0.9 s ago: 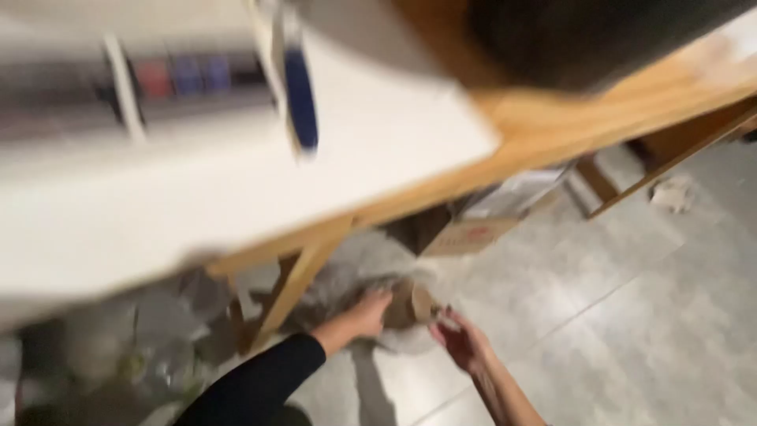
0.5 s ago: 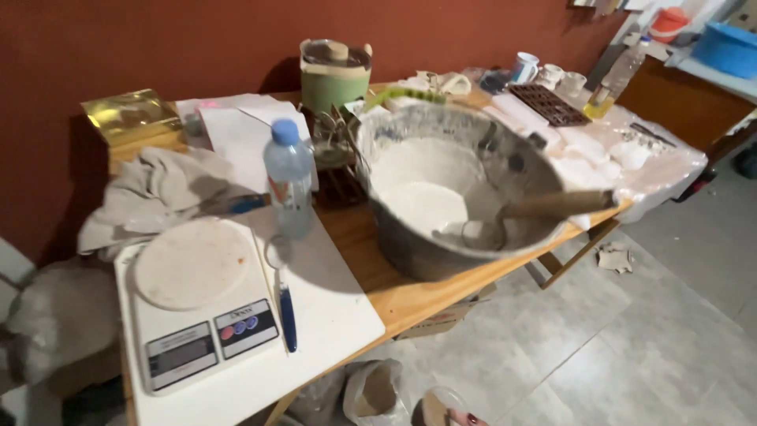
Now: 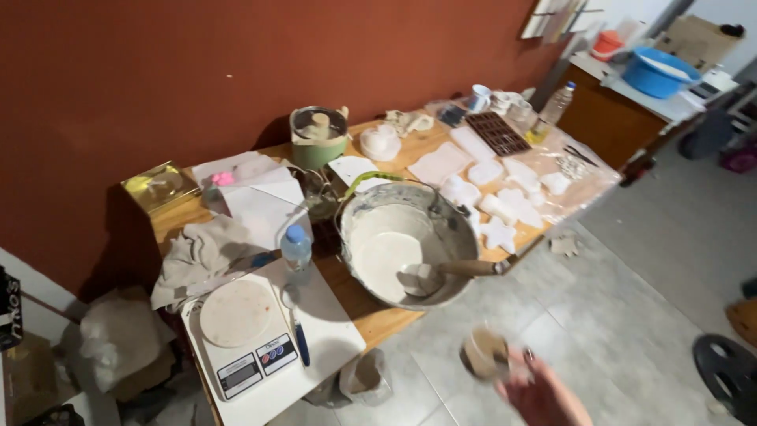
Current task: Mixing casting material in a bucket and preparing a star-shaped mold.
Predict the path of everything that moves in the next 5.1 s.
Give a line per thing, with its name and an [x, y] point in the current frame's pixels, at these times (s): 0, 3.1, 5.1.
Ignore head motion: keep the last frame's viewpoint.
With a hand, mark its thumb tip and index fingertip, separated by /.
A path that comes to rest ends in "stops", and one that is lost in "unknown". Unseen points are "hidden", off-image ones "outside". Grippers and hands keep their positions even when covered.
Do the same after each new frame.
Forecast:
small clear scoop cup: [487, 354] [444, 226] [391, 416]
right hand: [531, 355]/[507, 352] [454, 224]/[463, 227] [403, 411]/[395, 410]

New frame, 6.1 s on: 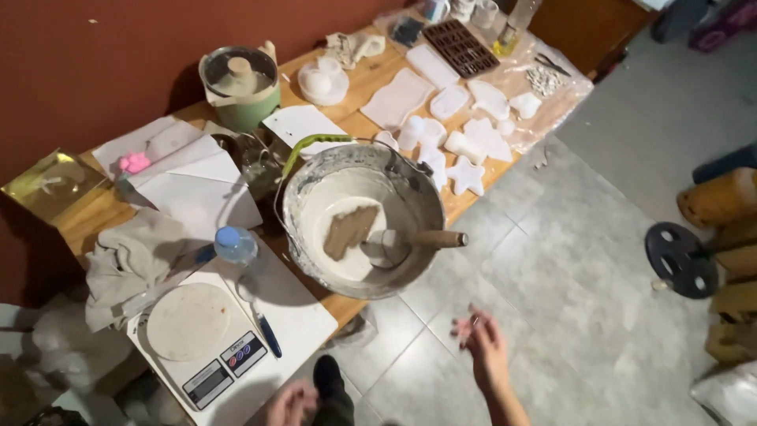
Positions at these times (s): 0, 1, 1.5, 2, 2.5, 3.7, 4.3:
gray bucket with green handle: [363, 219] [353, 230] [374, 226] stops
trowel with wooden handle: [414, 241] [393, 215] [351, 229] [381, 183] [396, 236] [353, 237] [342, 213]
left hand: [296, 412]/[304, 399] [307, 275]/[295, 256] [319, 270]/[310, 258] [324, 269]/[315, 256] [320, 270]/[309, 257] [321, 270]/[305, 253] [322, 271]/[304, 252]
right hand: [476, 326]/[469, 314] [406, 185]/[404, 189] [351, 241]/[348, 230] [382, 185]/[379, 189] [407, 253]/[402, 250] [351, 253]/[349, 250] [336, 225]/[328, 215]

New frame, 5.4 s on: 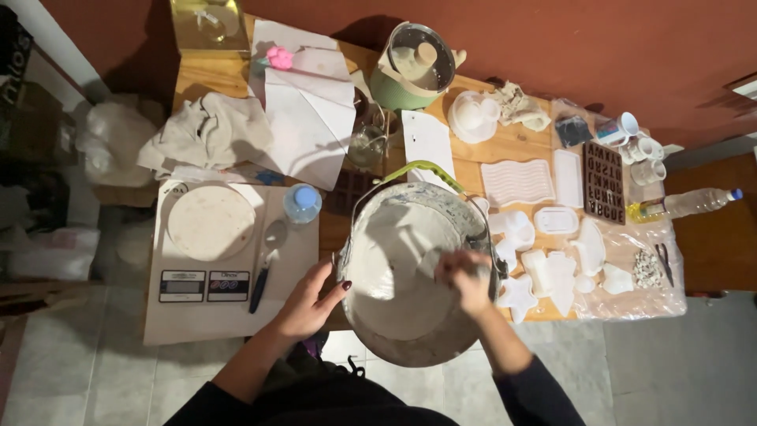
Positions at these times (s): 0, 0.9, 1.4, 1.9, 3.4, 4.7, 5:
trowel with wooden handle: [444, 263] [399, 267] [432, 243] [449, 265] [439, 257] [411, 233] [407, 306]
right hand: [451, 272]/[447, 273] [387, 276]/[384, 276] [420, 244]/[416, 242] [452, 276]/[448, 278] [444, 259]/[437, 257] [403, 235]/[401, 236] [409, 326]/[405, 320]

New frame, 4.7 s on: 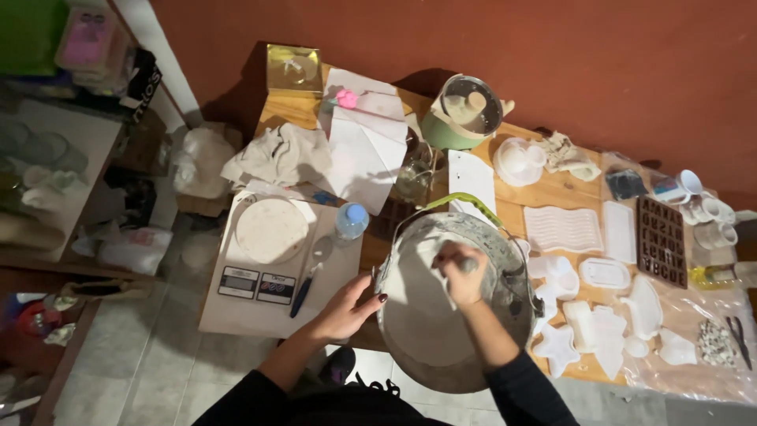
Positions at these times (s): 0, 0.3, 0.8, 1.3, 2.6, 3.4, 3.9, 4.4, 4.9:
gray bucket with green handle: [457, 301] [453, 297] [448, 299] [446, 299] [455, 302] [440, 288] [438, 300] [466, 299] [459, 297]
trowel with wooden handle: [452, 260] [443, 328] [429, 274] [471, 260] [510, 327] [470, 330] [486, 241] [503, 332] [524, 320]
left hand: [382, 299]/[384, 281] [382, 295]/[381, 272] [379, 297]/[381, 282] [377, 298]/[376, 288] [386, 308]/[379, 302] [378, 297]/[378, 299] [366, 295]/[361, 309] [395, 304]/[394, 317] [391, 301]/[391, 314]
right hand: [444, 261]/[442, 262] [444, 347]/[440, 342] [427, 278]/[420, 279] [474, 254]/[475, 252] [542, 317]/[535, 319] [453, 344]/[459, 356] [483, 244]/[481, 246] [516, 351]/[502, 356] [548, 333]/[534, 328]

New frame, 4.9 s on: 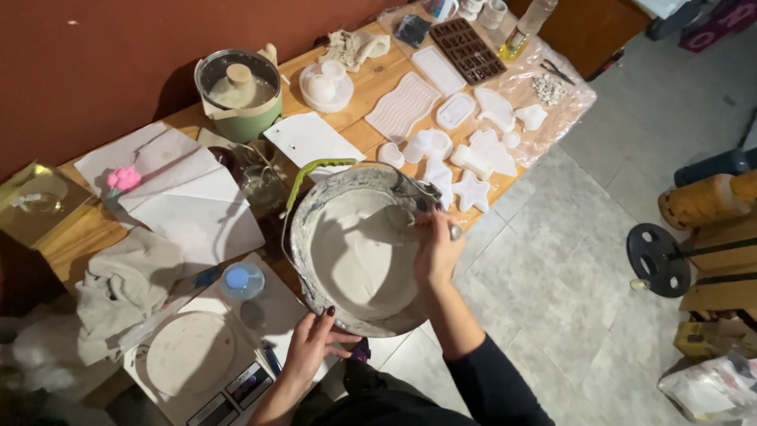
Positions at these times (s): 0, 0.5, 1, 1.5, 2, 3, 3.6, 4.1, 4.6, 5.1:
gray bucket with green handle: [369, 251] [373, 251] [370, 257] [372, 251] [370, 251] [371, 257] [346, 261] stops
trowel with wooden handle: [420, 222] [369, 288] [365, 220] [418, 224] [395, 273] [400, 224] [397, 273] [339, 281] [340, 230] [371, 219]
left hand: [328, 311]/[339, 316] [327, 312]/[338, 308] [321, 313]/[333, 322] [326, 313]/[336, 313] [324, 314]/[336, 311] [322, 317]/[331, 323] [288, 324]/[296, 331] stops
right hand: [441, 215]/[431, 222] [370, 318]/[383, 315] [362, 251]/[371, 244] [427, 239]/[430, 248] [410, 265]/[406, 276] [407, 224]/[409, 234] [404, 294]/[406, 286] [335, 299]/[346, 304] [331, 224]/[330, 231] [370, 216]/[371, 225]

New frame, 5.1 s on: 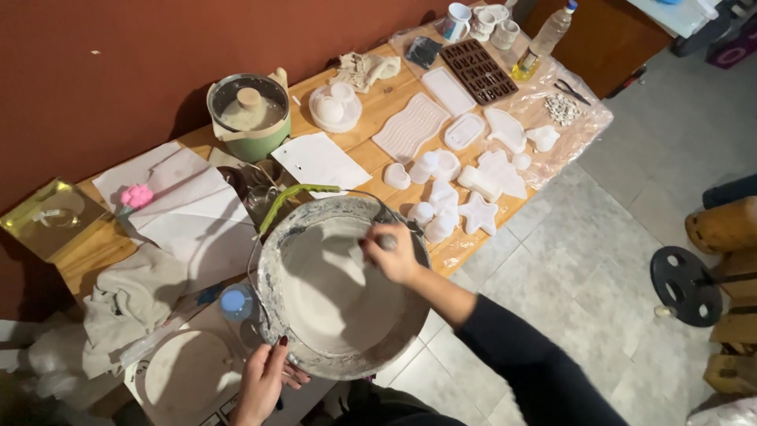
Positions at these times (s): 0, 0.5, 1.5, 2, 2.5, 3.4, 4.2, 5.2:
gray bucket with green handle: [343, 286] [342, 282] [338, 297] [325, 303] [325, 298] [317, 297] [330, 292] [330, 294]
trowel with wooden handle: [367, 245] [369, 305] [357, 311] [338, 248] [372, 306] [311, 335] [371, 325] [352, 313]
left hand: [281, 340]/[289, 357] [280, 340]/[287, 355] [282, 351]/[286, 366] [268, 358]/[281, 365] [271, 350]/[288, 352] [261, 354]/[269, 336] [268, 354]/[275, 333] [269, 355]/[272, 334]
right hand: [365, 242]/[367, 251] [368, 314]/[371, 317] [374, 332]/[364, 318] [364, 254]/[348, 246] [389, 322]/[393, 319] [352, 345]/[363, 337] [402, 339]/[394, 325] [368, 333]/[361, 319]

